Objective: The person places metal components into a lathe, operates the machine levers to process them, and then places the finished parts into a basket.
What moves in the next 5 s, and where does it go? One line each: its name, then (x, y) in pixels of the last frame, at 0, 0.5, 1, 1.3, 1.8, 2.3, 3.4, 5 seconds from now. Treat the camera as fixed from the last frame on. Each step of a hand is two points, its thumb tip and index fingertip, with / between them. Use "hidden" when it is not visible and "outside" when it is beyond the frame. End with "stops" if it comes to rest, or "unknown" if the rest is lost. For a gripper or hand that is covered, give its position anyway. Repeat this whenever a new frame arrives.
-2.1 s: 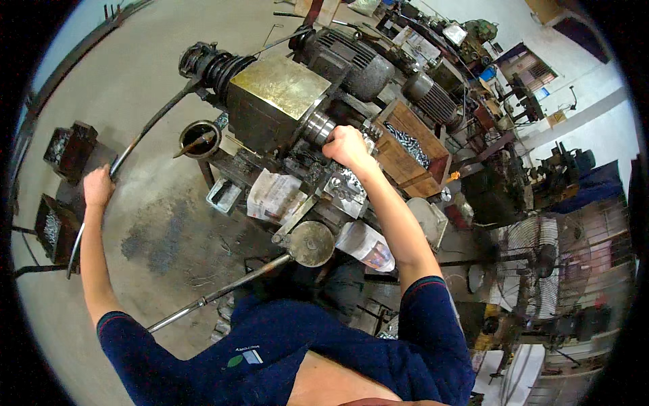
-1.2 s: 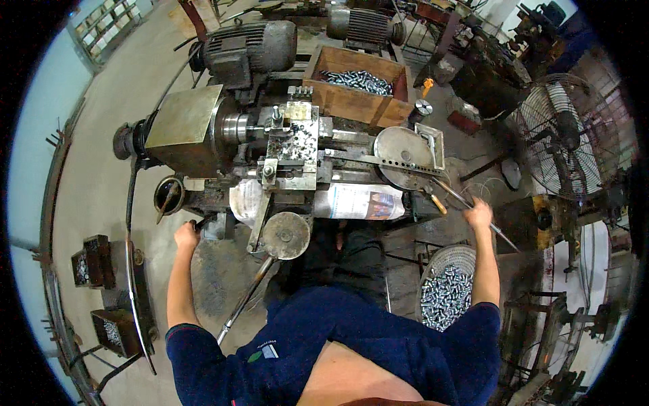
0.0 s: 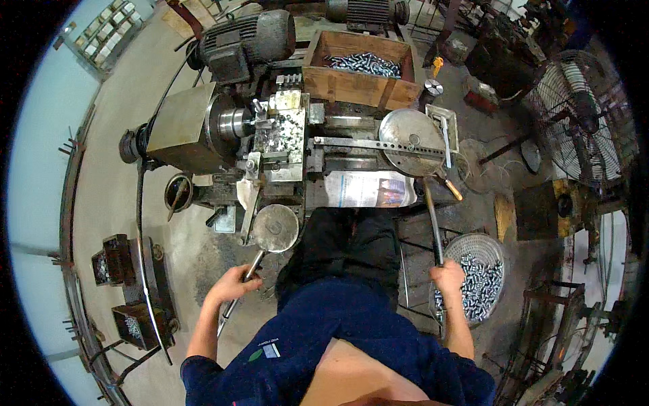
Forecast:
long curved clamp lever: (140, 239) (140, 239) (140, 239) (140, 239) (141, 237) (139, 252) (156, 243) (149, 252)
long steel carriage lever with disc: (438, 249) (494, 199) stops
small metal part: (250, 122) (250, 122) (250, 122) (250, 122) (250, 122) (244, 120) (353, 50) hidden
left hand: (258, 281)/(257, 272) (213, 221)/(205, 216) (225, 223)/(217, 226) (222, 224)/(215, 221) (143, 232)/(138, 227) (135, 249)/(141, 257) (165, 252)/(158, 260) (205, 214)/(206, 201)
right hand: (436, 269)/(444, 268) (483, 201)/(495, 190) (448, 235)/(454, 224) (443, 204)/(447, 188) (272, 138)/(262, 124) (256, 135)/(253, 127) (349, 93)/(344, 70) (419, 233)/(417, 213)

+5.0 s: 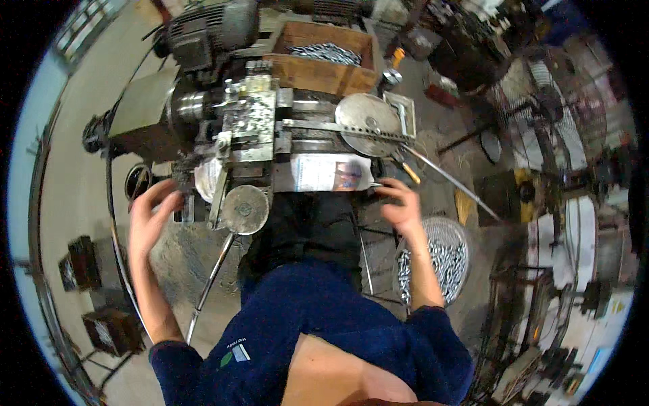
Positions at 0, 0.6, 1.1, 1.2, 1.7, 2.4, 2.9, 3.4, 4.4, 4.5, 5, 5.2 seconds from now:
long curved clamp lever: (115, 239) (115, 239) (115, 239) (108, 239) (124, 255) (99, 233) stops
long steel carriage lever with disc: (454, 181) (454, 181) (454, 181) (454, 181) (454, 181) (454, 181) (454, 180) (437, 200) (434, 208) (439, 203) (454, 185) (454, 185)
short black switch handle: hidden hidden hidden hidden hidden hidden (166, 199) (173, 208) (173, 208) (173, 208) (177, 207) (182, 202)
small metal part: (376, 185) (240, 182) (209, 109) (209, 104) stops
left hand: (171, 197)/(172, 185) (243, 182)/(242, 193) (136, 204)/(128, 191) (118, 231)/(108, 222) (136, 261)/(129, 266) (116, 228)/(111, 225) (173, 215)/(168, 212) (178, 244)/(180, 235) (216, 261)/(216, 253) (210, 253)/(212, 247) (183, 205)/(178, 216) (188, 207)/(181, 212)
right hand: (385, 210)/(381, 191) (265, 209)/(249, 190) (228, 133)/(222, 122) (226, 121)/(225, 111) (222, 117)/(224, 108) (248, 119)/(241, 103) (422, 174)/(426, 160) (436, 213)/(443, 210) (436, 219)/(445, 220) (441, 213)/(450, 213) (400, 223)/(409, 210) (397, 220)/(401, 209)

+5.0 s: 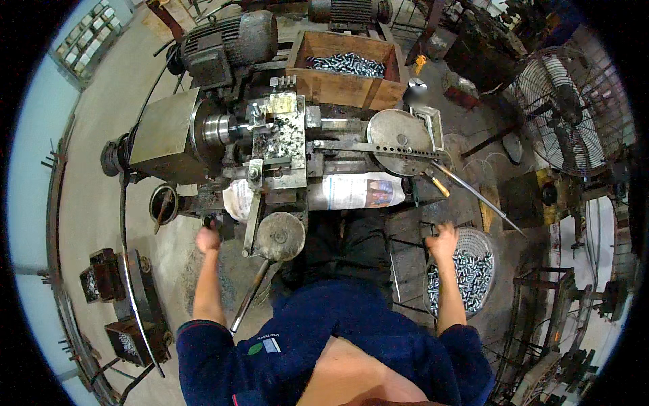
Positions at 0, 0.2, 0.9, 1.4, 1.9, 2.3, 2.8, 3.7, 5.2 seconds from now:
long curved clamp lever: (125, 252) (125, 252) (125, 252) (144, 259) (151, 252) (142, 235) (132, 236) (140, 239) (144, 258)
small metal part: (240, 128) (240, 128) (250, 121) (236, 127) (261, 107) hidden hidden hidden hidden
left hand: (214, 220)/(209, 230) (220, 222)/(212, 227) (153, 229)/(151, 224) (148, 257)/(141, 266) (162, 260)/(153, 267) (152, 234)/(149, 245) (140, 233)/(142, 237) (146, 236)/(146, 244) (154, 268)/(142, 264)
right hand: (431, 238)/(440, 225) (428, 236)/(432, 225) (265, 145)/(260, 130) (246, 143)/(247, 138) (266, 124)/(272, 118) (388, 118)/(386, 95) (461, 268)/(462, 269) (440, 254)/(447, 251) (354, 224)/(352, 221)

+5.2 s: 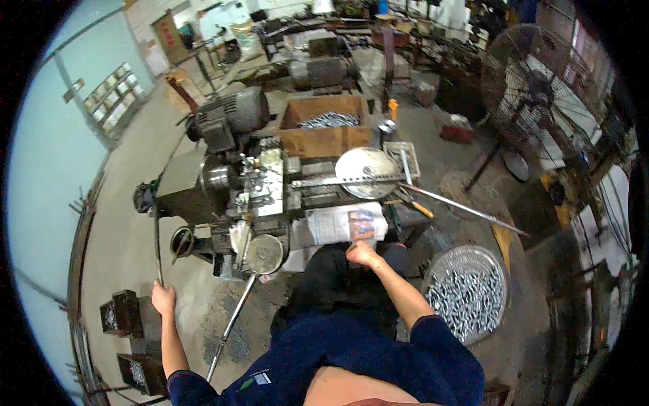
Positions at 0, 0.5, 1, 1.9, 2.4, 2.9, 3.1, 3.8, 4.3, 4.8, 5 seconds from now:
long curved clamp lever: (160, 276) (161, 271) (160, 307) (159, 286) (159, 276) (159, 272) (160, 278) stops
left hand: (168, 286)/(157, 282) (167, 288)/(161, 287) (166, 294)/(159, 294) stops
right hand: (351, 257)/(350, 255) (353, 240)/(352, 236) (342, 256)/(346, 251) (340, 267)/(346, 252) stops

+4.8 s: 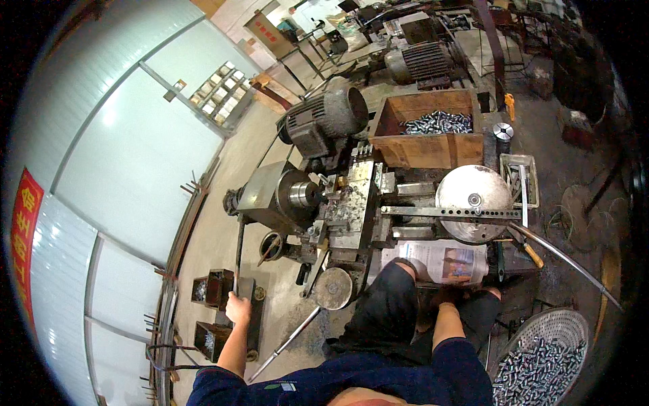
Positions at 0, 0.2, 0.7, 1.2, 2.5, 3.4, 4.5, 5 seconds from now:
left hand: (241, 300)/(234, 296) (240, 300)/(234, 296) (242, 300)/(234, 296) (241, 300)/(234, 296) (241, 299)/(234, 295) (241, 299)/(233, 294) (249, 281)/(247, 283) (246, 288)/(239, 286)

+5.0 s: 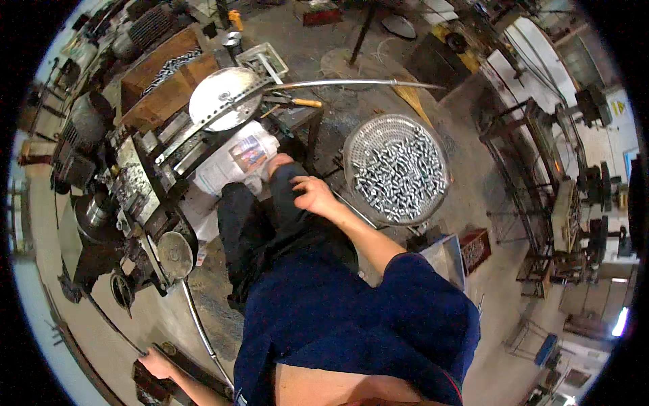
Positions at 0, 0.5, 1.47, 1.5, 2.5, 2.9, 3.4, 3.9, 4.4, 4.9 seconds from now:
long curved clamp lever: (140, 351) (140, 352) (141, 364) (141, 364) (141, 364) (141, 364) (147, 352) (151, 340) (137, 356) (140, 348)
small metal part: hidden (373, 154) (223, 187) (199, 205) (124, 256) (112, 229) (107, 198) (109, 195) (99, 203) (99, 203)
left hand: (145, 347)/(142, 353) (148, 348)/(142, 355) (135, 283)/(131, 274) (137, 274)/(136, 266) (124, 252)/(142, 253) (114, 281)/(118, 276) (148, 355)/(158, 354) (161, 355)/(159, 359) (133, 348)/(127, 352) (167, 296)/(163, 292)
right hand: (298, 199)/(296, 189) (366, 169)/(368, 161) (252, 194)/(236, 186) (235, 210)/(215, 204) (155, 266)/(139, 263) (131, 232)/(123, 229) (122, 204)/(118, 193) (124, 201)/(119, 193) (117, 202)/(105, 196) (286, 106)/(279, 94)

